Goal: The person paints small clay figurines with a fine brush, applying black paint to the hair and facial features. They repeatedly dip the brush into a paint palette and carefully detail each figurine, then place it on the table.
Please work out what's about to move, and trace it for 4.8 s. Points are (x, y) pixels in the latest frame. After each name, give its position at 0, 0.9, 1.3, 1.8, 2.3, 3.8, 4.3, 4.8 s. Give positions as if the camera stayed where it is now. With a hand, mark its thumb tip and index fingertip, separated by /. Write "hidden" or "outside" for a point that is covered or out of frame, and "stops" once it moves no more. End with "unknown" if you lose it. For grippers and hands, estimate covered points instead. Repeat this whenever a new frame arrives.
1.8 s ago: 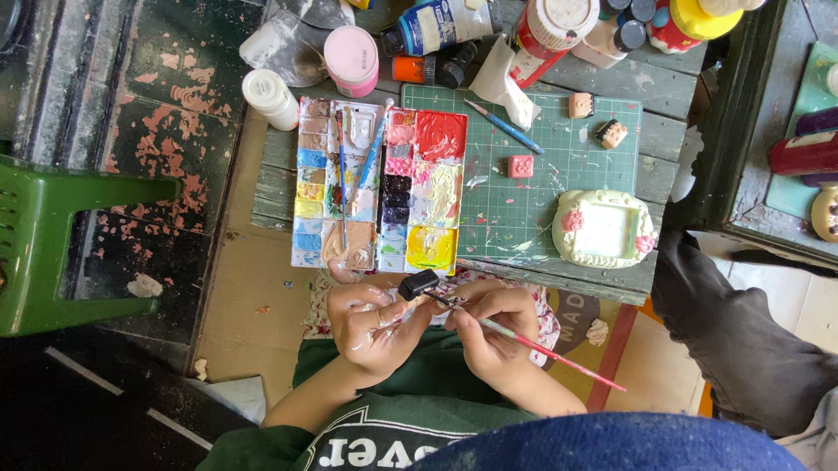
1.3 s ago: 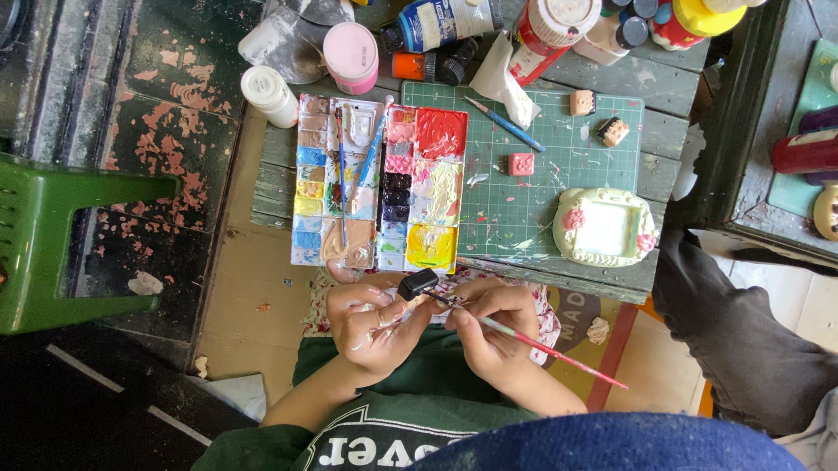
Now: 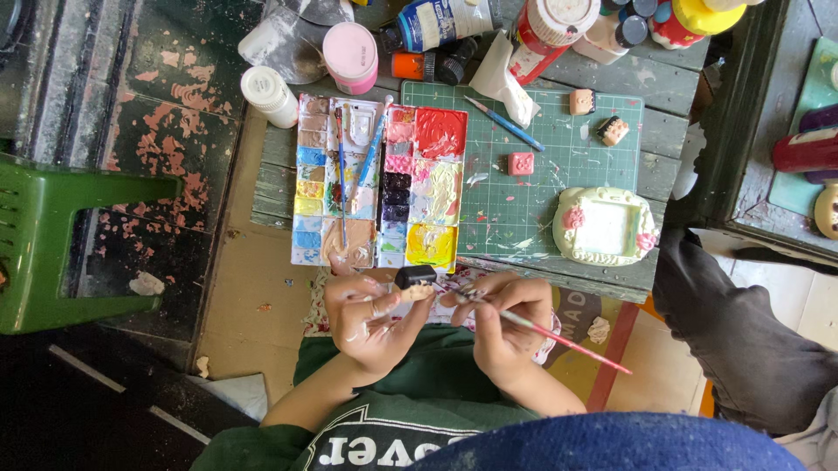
small clay head figurine with black hair: (416, 283) (423, 268) (427, 268) (426, 249) (432, 246) (422, 237) stops
fine paintbrush with red handle: (537, 328) (538, 317) (548, 302) (558, 284) (561, 277) (548, 268) stops
left hand: (427, 292)/(391, 302) (425, 285)/(404, 279) (429, 288)/(406, 273) (418, 266)/(411, 255) (430, 261)/(417, 255) (422, 261)/(405, 235) (433, 263)/(402, 242) (433, 263)/(402, 246)
right hand: (482, 305)/(504, 297) (479, 286)/(496, 281) (498, 278)/(508, 274) (520, 253)/(523, 246) (519, 247)/(526, 243) (508, 251)/(517, 248) (511, 244)/(516, 236) (513, 249)/(517, 246)

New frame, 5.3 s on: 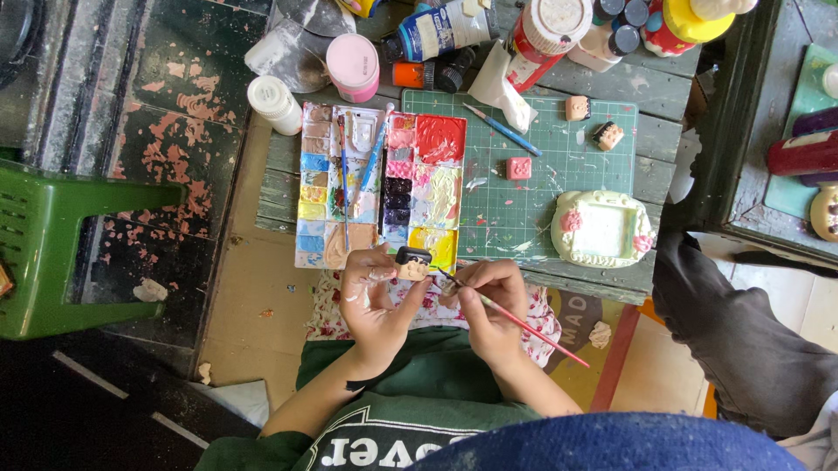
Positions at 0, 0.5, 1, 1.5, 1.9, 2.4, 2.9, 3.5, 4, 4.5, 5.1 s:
fine paintbrush with red handle: (511, 315) (541, 289) (548, 297) (553, 302) (550, 305) (540, 312) (548, 302) (544, 291) (543, 288) (541, 281) (537, 277)
left hand: (427, 282)/(390, 270) (429, 288)/(394, 274) (434, 289)/(401, 276) (432, 287)/(398, 271) (424, 289)/(399, 266) (422, 289)/(396, 271) (418, 282)/(386, 268) (420, 284)/(399, 254) stops
right hand: (462, 289)/(475, 282) (491, 268)/(495, 268) (488, 277)/(493, 274) (491, 274)/(496, 272) (484, 281)/(491, 279) (470, 288)/(480, 286) (489, 278)/(496, 274) (487, 275)/(492, 273) (483, 270)/(490, 265) (478, 268)/(482, 266) (473, 265)/(478, 264)

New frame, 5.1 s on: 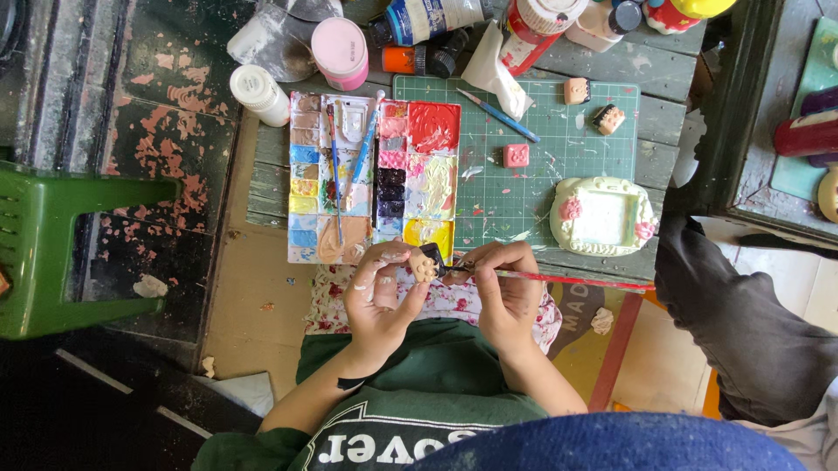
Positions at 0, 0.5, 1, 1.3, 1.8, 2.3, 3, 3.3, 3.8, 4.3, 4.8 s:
fine paintbrush with red handle: (547, 277) (548, 273) (558, 296) (555, 307) (554, 295) (560, 286) (561, 276) (537, 295) (543, 286) (548, 277) (543, 283)
left hand: (423, 284)/(404, 254) (425, 286)/(405, 257) (420, 289)/(414, 251) (415, 289)/(411, 251) (415, 292)/(414, 253) (396, 275)/(429, 256) (404, 279)/(429, 255) (406, 279)/(437, 258) (405, 276)/(443, 262) (410, 269)/(445, 262) (413, 269)/(448, 260)
right hand: (482, 266)/(487, 265) (482, 258)/(488, 255) (497, 276)/(498, 271) (487, 290)/(483, 288) (487, 286)/(483, 286) (509, 272)/(513, 265) (503, 260)/(509, 258) (476, 286)/(483, 282) (484, 270)/(491, 265) (493, 263)/(499, 260) (478, 268)/(488, 264)

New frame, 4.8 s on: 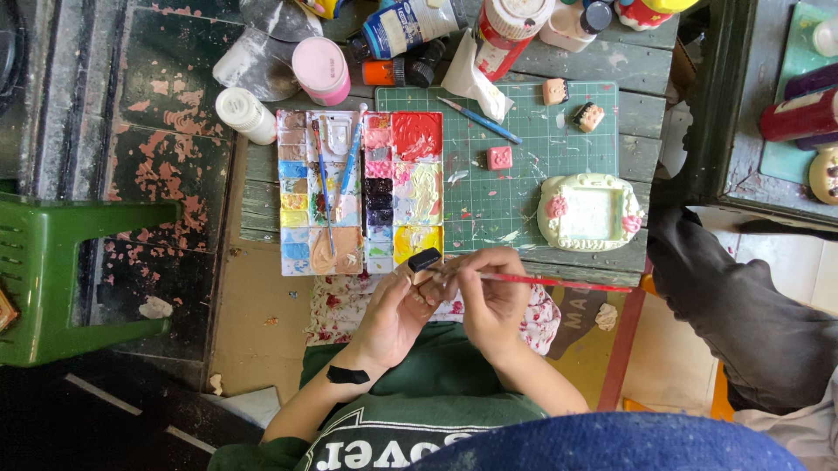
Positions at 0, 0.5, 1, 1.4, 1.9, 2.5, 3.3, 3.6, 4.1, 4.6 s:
fine paintbrush with red handle: (529, 280) (543, 261) (527, 276) (519, 274) (533, 263) (537, 263) (527, 246) (527, 244) (517, 244) (522, 259)
left hand: (401, 274)/(436, 263) (398, 266)/(426, 265) (401, 270)/(432, 264) (405, 272)/(435, 259) (402, 268)/(430, 260) (404, 265)/(426, 266) (401, 266)/(429, 257) (399, 270)/(429, 255) (398, 267)/(423, 254) (394, 262)/(419, 257)
right hand: (465, 268)/(475, 264) (487, 250)/(491, 247) (470, 266)/(479, 262) (457, 268)/(466, 263) (481, 250)/(486, 245) (481, 252)/(488, 247) (481, 240)/(487, 235) (485, 236)/(487, 233) (476, 237)/(477, 233) (474, 244)/(482, 237)

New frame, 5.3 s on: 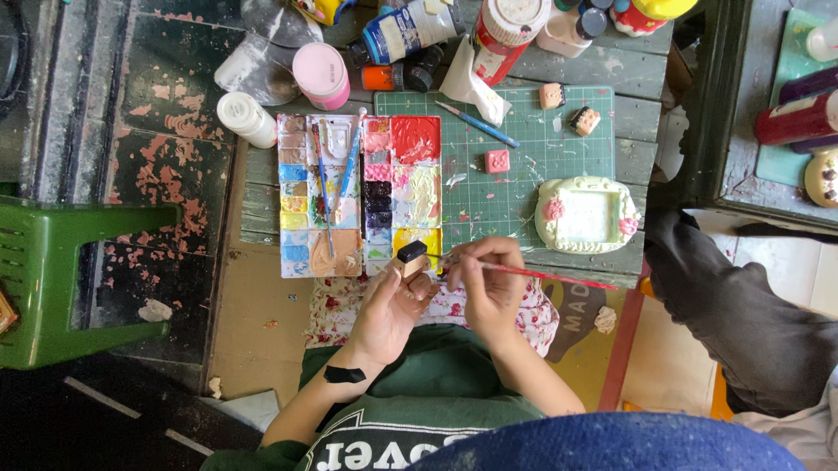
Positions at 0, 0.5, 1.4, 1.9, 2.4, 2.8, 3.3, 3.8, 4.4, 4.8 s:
fine paintbrush with red handle: (521, 271) (519, 264) (526, 256) (537, 250) (542, 245) (547, 249) (544, 252) (543, 245) (541, 250) (539, 255)
left hand: (393, 270)/(417, 259) (394, 270)/(421, 256) (399, 278)/(406, 252) (418, 274)/(391, 252) (426, 277)/(399, 267) (426, 275)/(397, 266) (420, 275)/(397, 263) (421, 275)/(395, 265) (407, 267)/(383, 241) (414, 268)/(383, 250)
right hand: (468, 257)/(476, 249) (466, 252)/(470, 246) (486, 246)/(491, 242) (498, 242)/(498, 243) (502, 237)/(500, 241) (500, 235)/(501, 233) (510, 230)/(504, 224) (508, 232)/(507, 231) (501, 235)/(507, 230) (494, 244)/(500, 239)

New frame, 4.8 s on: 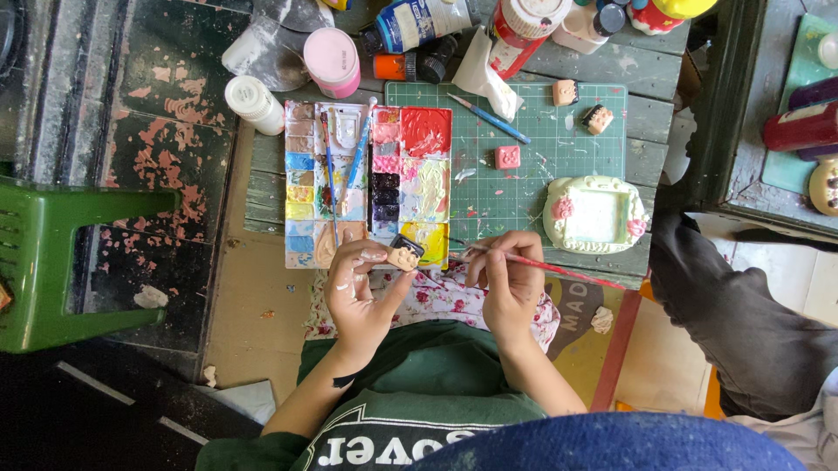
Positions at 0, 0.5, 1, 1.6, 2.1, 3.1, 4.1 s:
small clay head figurine with black hair: (405, 254) (413, 262) (421, 274) stops
fine paintbrush with red handle: (538, 264) (541, 270) (546, 272) (549, 286) (550, 292) (548, 284) (547, 281)
left hand: (412, 274)/(381, 255) (411, 283)/(391, 254) (416, 292)/(396, 258) stops
right hand: (494, 252)/(499, 247) (499, 263)/(492, 261) (500, 268)/(493, 267) (500, 277)/(496, 273) (494, 286)/(491, 283) (485, 282)/(482, 279) (487, 279)/(483, 275)

